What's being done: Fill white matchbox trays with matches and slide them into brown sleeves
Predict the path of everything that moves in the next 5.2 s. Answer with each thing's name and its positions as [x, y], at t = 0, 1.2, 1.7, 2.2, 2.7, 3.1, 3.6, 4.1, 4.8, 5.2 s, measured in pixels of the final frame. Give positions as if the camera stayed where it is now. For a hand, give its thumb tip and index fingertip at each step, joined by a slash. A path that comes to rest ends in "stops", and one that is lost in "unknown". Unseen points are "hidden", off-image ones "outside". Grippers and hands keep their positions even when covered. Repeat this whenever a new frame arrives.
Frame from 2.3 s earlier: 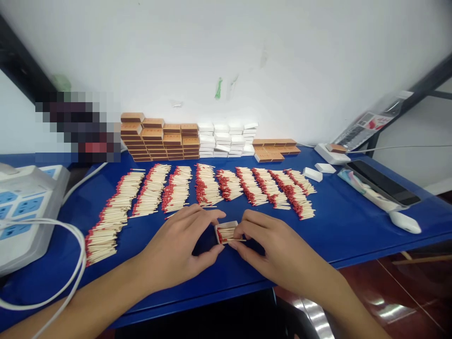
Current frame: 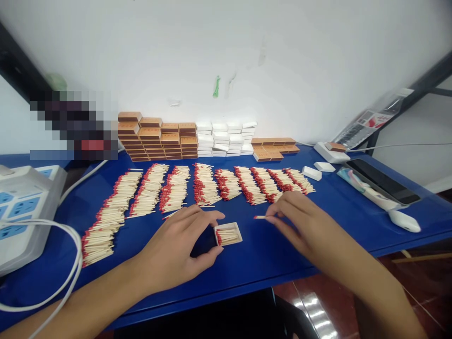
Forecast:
red-tipped matches: hidden hidden [259, 205] [261, 207] [237, 230] hidden hidden hidden hidden hidden
right hand: [274, 215]/[273, 219] [269, 206]/[264, 206] [267, 204]/[268, 208] [268, 206]/[267, 210] [248, 225]/[248, 231] [256, 208]/[252, 209] [265, 208]/[266, 214] [266, 207]/[267, 210] [269, 208]/[267, 214] [274, 213]/[275, 220]

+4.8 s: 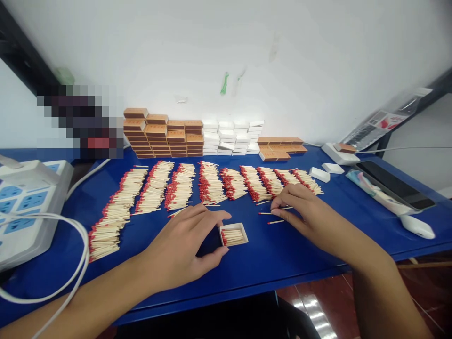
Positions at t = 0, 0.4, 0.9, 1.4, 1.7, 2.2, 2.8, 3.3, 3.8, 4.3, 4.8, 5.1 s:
red-tipped matches: [268, 214] [273, 219] [261, 226] hidden hidden hidden hidden hidden hidden hidden hidden hidden
red-tipped matches: hidden hidden hidden hidden [263, 203] [263, 204] [259, 214] [232, 230] hidden hidden hidden hidden
red-tipped matches: hidden hidden hidden hidden hidden hidden hidden hidden hidden [263, 199] [261, 209] [238, 231]
right hand: [275, 209]/[274, 214] [280, 213]/[281, 220] [264, 223]/[267, 230] [258, 215]/[254, 217] [269, 205]/[267, 207] [267, 202]/[266, 204] [264, 212]/[264, 217] [242, 232]/[235, 237] [258, 215]/[253, 217] [269, 202]/[266, 201] [267, 209]/[267, 211] [249, 229]/[248, 234]

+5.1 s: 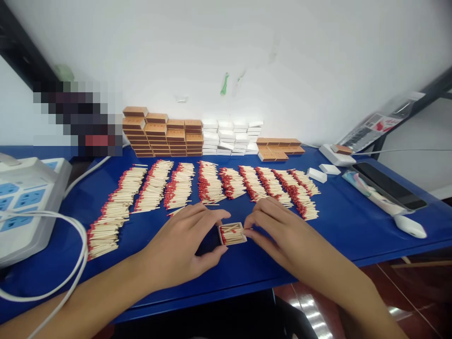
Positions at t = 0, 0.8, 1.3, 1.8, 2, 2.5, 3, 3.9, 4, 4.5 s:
red-tipped matches: hidden hidden hidden [261, 202] [262, 203] [260, 204] [233, 230] hidden hidden hidden
right hand: [248, 228]/[247, 233] [243, 226]/[242, 230] [268, 203]/[267, 205] [267, 202]/[268, 207] [268, 203]/[269, 207] [266, 205]/[269, 210] [245, 234]/[244, 242] [268, 201]/[266, 201] [268, 201]/[267, 204] [268, 207]/[269, 213]

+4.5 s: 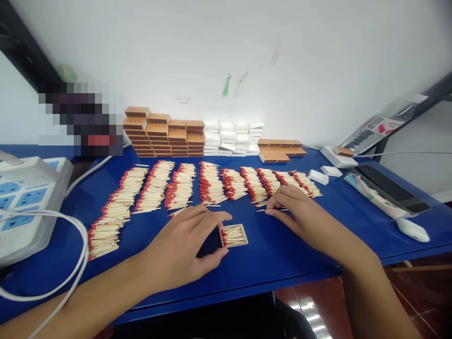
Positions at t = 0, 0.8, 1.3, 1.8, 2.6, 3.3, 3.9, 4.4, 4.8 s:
red-tipped matches: [263, 210] [262, 219] [259, 219] [259, 219] [262, 227] [247, 230] hidden hidden hidden
right hand: [270, 209]/[271, 215] [264, 212]/[266, 219] [264, 224]/[266, 228] [265, 225]/[268, 224] [269, 222]/[267, 227] [258, 227]/[258, 232] [267, 212]/[262, 214] [269, 204]/[270, 210] [270, 204]/[273, 210]

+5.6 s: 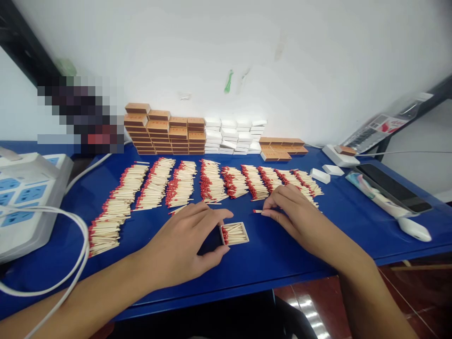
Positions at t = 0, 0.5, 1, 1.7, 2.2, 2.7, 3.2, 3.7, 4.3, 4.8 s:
red-tipped matches: [260, 212] [232, 230] hidden hidden hidden hidden hidden hidden hidden hidden
red-tipped matches: hidden hidden [260, 200] [263, 203] [237, 228] [236, 229] [233, 231] hidden hidden hidden
red-tipped matches: hidden hidden hidden hidden hidden hidden hidden [260, 200] [241, 226] [231, 229]
right hand: [265, 209]/[266, 214] [239, 233]/[240, 239] [267, 199]/[265, 201] [271, 201]/[271, 207] [249, 228]/[247, 236] [250, 227]/[248, 234] [242, 230]/[241, 238] [267, 201]/[263, 201] [253, 223]/[251, 229] [241, 227]/[239, 236]

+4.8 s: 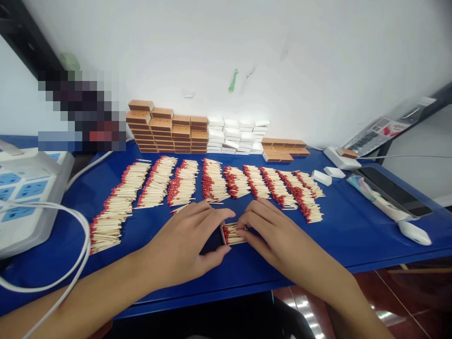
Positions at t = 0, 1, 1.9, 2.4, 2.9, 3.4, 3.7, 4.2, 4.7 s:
red-tipped matches: hidden hidden [263, 200] [263, 203] [259, 210] [232, 225] [236, 228] [234, 228] hidden
left hand: [225, 242]/[235, 219] [228, 242]/[232, 237] [228, 243]/[233, 229] [227, 242]/[233, 226] [227, 242]/[234, 220] [225, 242]/[234, 222] [228, 242]/[231, 233] [226, 237]/[231, 228] [226, 237]/[230, 229]
right hand: [244, 227]/[241, 236] [271, 202]/[268, 202] [268, 199]/[264, 200] [267, 202]/[265, 204] [262, 209]/[262, 213] [237, 224]/[237, 230] [246, 227]/[243, 230] [246, 229]/[237, 231] [276, 195]/[270, 198]

